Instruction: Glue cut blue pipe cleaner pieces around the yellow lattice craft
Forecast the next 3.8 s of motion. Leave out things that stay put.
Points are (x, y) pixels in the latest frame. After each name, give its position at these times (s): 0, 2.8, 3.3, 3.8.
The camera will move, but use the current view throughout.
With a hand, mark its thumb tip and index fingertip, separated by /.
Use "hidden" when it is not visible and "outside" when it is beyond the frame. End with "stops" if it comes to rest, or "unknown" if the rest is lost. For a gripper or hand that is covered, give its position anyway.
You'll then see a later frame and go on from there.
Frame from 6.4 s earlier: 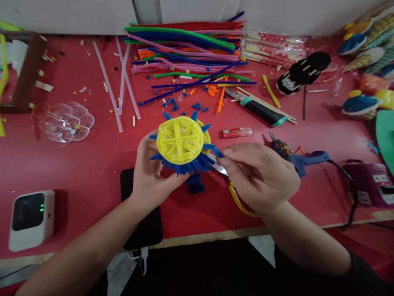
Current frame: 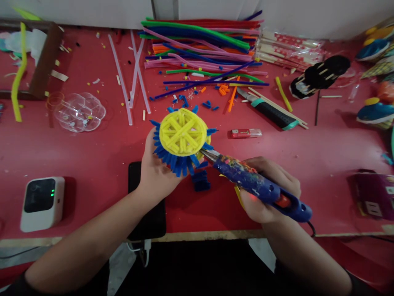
blue hot glue gun: (255, 183) (274, 181) (293, 157) (297, 159)
right hand: (242, 185)/(242, 179) (257, 184)/(256, 174) (313, 161)/(294, 150) (216, 172)/(216, 172)

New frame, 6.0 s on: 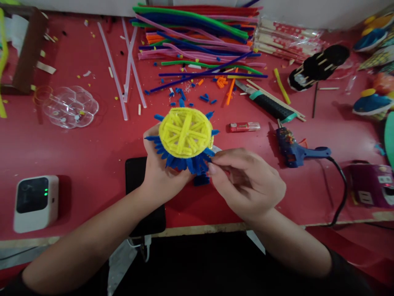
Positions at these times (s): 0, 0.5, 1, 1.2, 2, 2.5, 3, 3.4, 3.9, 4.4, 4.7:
yellow lattice craft with blue fringe: hidden hidden (189, 140) (189, 139) (185, 137) (186, 137) (172, 125) (160, 114) (162, 114) (166, 117) (182, 130)
short blue pipe cleaner piece: (206, 160) (203, 163) (200, 165) (198, 165) (199, 161) (199, 162) hidden hidden hidden hidden hidden
short blue pipe cleaner piece: hidden hidden hidden hidden hidden hidden (199, 159) (199, 159) (200, 163) (203, 165) (215, 158)
right hand: (212, 167)/(211, 167) (208, 168)/(209, 167) (212, 171)/(201, 166) (210, 172)/(200, 165) (205, 168)/(200, 169) (208, 169)/(200, 166) (210, 156)/(202, 156) (208, 156)/(201, 161) (206, 163)/(199, 164) (211, 163)/(200, 163) (218, 167)/(217, 162)

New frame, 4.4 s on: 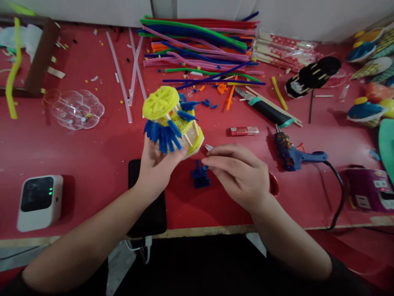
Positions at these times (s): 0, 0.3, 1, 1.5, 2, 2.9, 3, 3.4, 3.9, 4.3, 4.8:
yellow lattice craft with blue fringe: (171, 120) (185, 133) (194, 143) (197, 143) (192, 135) (173, 123) (179, 126) (193, 139) (197, 142) (196, 140) (195, 139)
short blue pipe cleaner piece: (205, 167) (217, 160) (213, 162) (212, 162) (222, 164) (224, 170) (224, 167) (225, 157) (217, 161) stops
left hand: (188, 149)/(174, 129) (199, 168)/(173, 127) (205, 176)/(182, 122) (207, 179)/(183, 126) (204, 172)/(179, 128) (194, 154)/(166, 122) (196, 161)/(168, 124) (198, 175)/(174, 130) (202, 178)/(177, 127) (198, 175)/(180, 131) (199, 173)/(176, 128)
right hand: (212, 165)/(202, 164) (219, 168)/(219, 163) (220, 169)/(214, 169) (220, 170)/(212, 168) (222, 168)/(221, 160) (218, 174)/(217, 173) (224, 175)/(225, 171) (224, 171)/(234, 156) (219, 169)/(218, 165) (222, 170)/(214, 164) (225, 167)/(220, 161)

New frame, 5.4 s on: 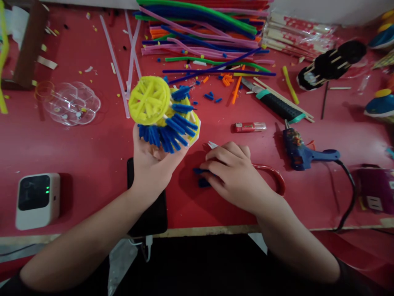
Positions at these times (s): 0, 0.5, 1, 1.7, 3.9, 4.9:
yellow lattice craft with blue fringe: (161, 113) (172, 118) (199, 137) (201, 137) (205, 136) (187, 123)
short blue pipe cleaner piece: (201, 171) (211, 168) (228, 152) (225, 158) hidden hidden
left hand: (189, 145)/(161, 120) (194, 155)/(167, 119) (200, 176)/(184, 129) (201, 176)/(185, 128) (205, 166)/(180, 113) (205, 158)/(188, 120)
right hand: (204, 172)/(201, 173) (217, 170)/(207, 169) (227, 166)/(229, 161) (231, 162)/(223, 162) (234, 169)/(236, 138) (292, 164)/(310, 131)

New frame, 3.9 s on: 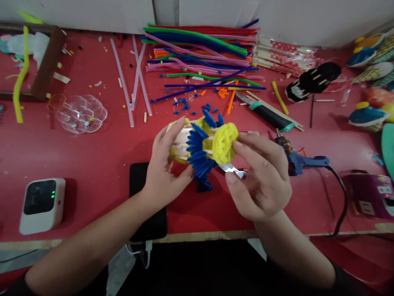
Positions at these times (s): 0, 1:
yellow lattice craft with blue fringe: (203, 144) (188, 132)
left hand: (204, 171)/(181, 124) (204, 163)/(188, 129)
right hand: (230, 174)/(230, 146) (283, 169)/(295, 140)

